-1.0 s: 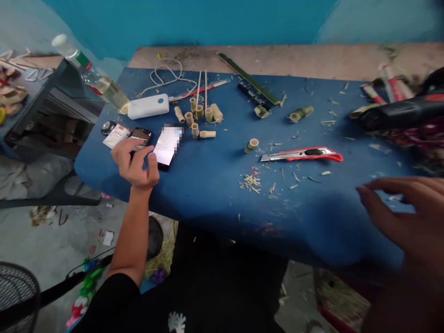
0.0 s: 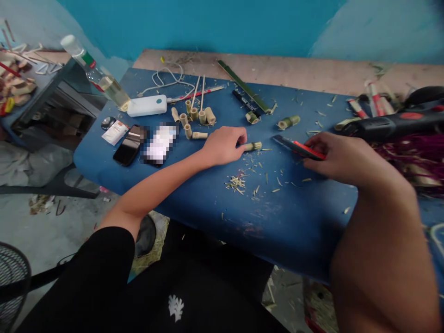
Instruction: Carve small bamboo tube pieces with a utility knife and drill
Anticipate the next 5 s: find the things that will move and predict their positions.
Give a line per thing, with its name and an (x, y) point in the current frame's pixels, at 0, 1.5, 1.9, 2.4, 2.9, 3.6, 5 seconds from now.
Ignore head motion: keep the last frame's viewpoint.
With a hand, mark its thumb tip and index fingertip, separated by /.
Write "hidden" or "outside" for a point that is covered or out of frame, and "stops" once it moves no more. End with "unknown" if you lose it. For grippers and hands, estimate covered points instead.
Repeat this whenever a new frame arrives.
red utility knife: (302, 150) hidden (288, 148) (276, 154) (272, 154) (272, 154) (266, 156)
short green bamboo tube: (253, 146) (248, 150) (249, 150) (248, 157) stops
left hand: (243, 147)/(243, 147) (256, 145)/(256, 141) (256, 144)/(254, 141) (254, 151)/(255, 150) stops

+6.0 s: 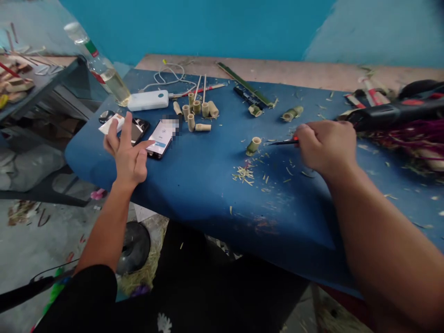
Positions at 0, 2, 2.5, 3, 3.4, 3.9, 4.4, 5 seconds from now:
red utility knife: (297, 140) hidden hidden (289, 146) (298, 139) (294, 136) (282, 143) (275, 143)
short green bamboo tube: (254, 145) (254, 145) (254, 145) (254, 145) (256, 142) (260, 141) (262, 156) (260, 157)
left hand: (148, 147)/(154, 142) (156, 132)/(164, 131) (163, 141)/(167, 142) (199, 134)/(208, 110) (249, 152)/(258, 141) (258, 139)/(257, 136) (262, 153)/(267, 144) (261, 150)/(270, 146)

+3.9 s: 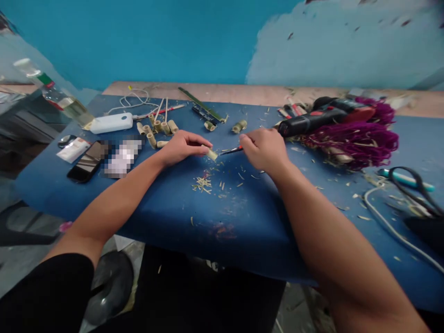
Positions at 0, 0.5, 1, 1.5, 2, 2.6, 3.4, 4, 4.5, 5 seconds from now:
red utility knife: (241, 148) (233, 154) (230, 155) (226, 157) (229, 160) (233, 165) (229, 149) (228, 154) (227, 152) (228, 150)
short green bamboo tube: (212, 154) (214, 168) (212, 169) (213, 165) (210, 162) (204, 152) (205, 154) stops
left hand: (211, 153)/(212, 150) (214, 165)/(220, 157) (213, 162)/(221, 158) (212, 160)/(221, 157) (210, 154)/(217, 152) (205, 144)/(212, 142) (205, 145)/(213, 145) stops
right hand: (242, 137)/(246, 152) (233, 142)/(238, 157) (229, 144)/(234, 154) (226, 149)/(228, 156) unknown

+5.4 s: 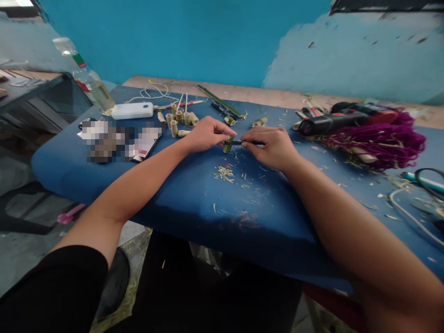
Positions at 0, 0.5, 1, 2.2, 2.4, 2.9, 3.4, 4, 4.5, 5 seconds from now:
right hand: (242, 143)/(235, 145) (241, 140)/(236, 141) (240, 141)/(234, 142) (239, 142)/(235, 142) (239, 142)/(234, 142) (238, 149)/(231, 151) (238, 141)/(234, 140) (237, 144)/(236, 143) (234, 148)/(234, 145) (237, 143)/(234, 145)

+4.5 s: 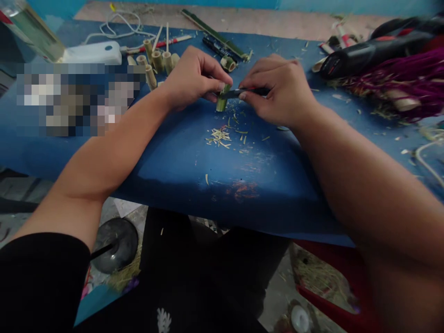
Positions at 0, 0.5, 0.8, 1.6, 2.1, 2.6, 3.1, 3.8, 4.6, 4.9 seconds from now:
red utility knife: (248, 93) (249, 92) (248, 91) (244, 105) (248, 95) (244, 94) (243, 103) (244, 95) (238, 104) (242, 91)
left hand: (227, 90)/(233, 84) (220, 90)/(229, 87) (220, 90)/(229, 86) (220, 91)/(226, 87) (225, 92)/(225, 88) (223, 91)/(226, 87) (229, 92)/(223, 87) (232, 92)/(224, 88) (228, 90)/(221, 85) (223, 87)/(216, 86)
right hand: (230, 103)/(231, 100) (234, 95)/(231, 98) (232, 97)/(229, 98) (231, 110)/(225, 111) (232, 100)/(229, 103) (233, 97)/(226, 103) (230, 105)/(225, 107) (233, 97)/(223, 102) (234, 108)/(222, 112) (239, 93)/(226, 94)

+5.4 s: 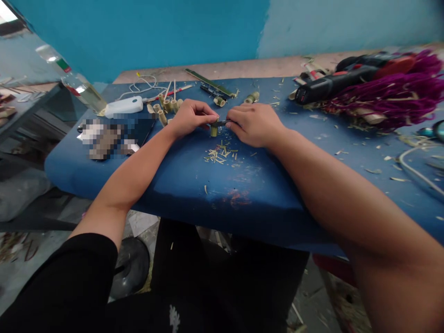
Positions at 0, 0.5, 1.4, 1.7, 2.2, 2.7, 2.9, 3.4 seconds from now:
red utility knife: (226, 123) (225, 127) (234, 109) (230, 124) (223, 133) (222, 126) stops
short green bamboo tube: (214, 129) (215, 129) (210, 120) (214, 130) (211, 124) (213, 133) (214, 134) (216, 130)
left hand: (218, 120)/(214, 119) (218, 121)/(216, 120) (214, 109)/(214, 108) (221, 116)/(219, 119) (221, 113)/(218, 116) (224, 118)/(219, 121) (223, 121)/(220, 123) (226, 114)/(221, 118)
right hand: (227, 124)/(226, 126) (225, 128)/(225, 131) (235, 114)/(232, 117) (228, 124)/(232, 130) (219, 134)/(229, 137) (221, 126)/(229, 129) (220, 127)/(229, 131) (221, 126)/(233, 132)

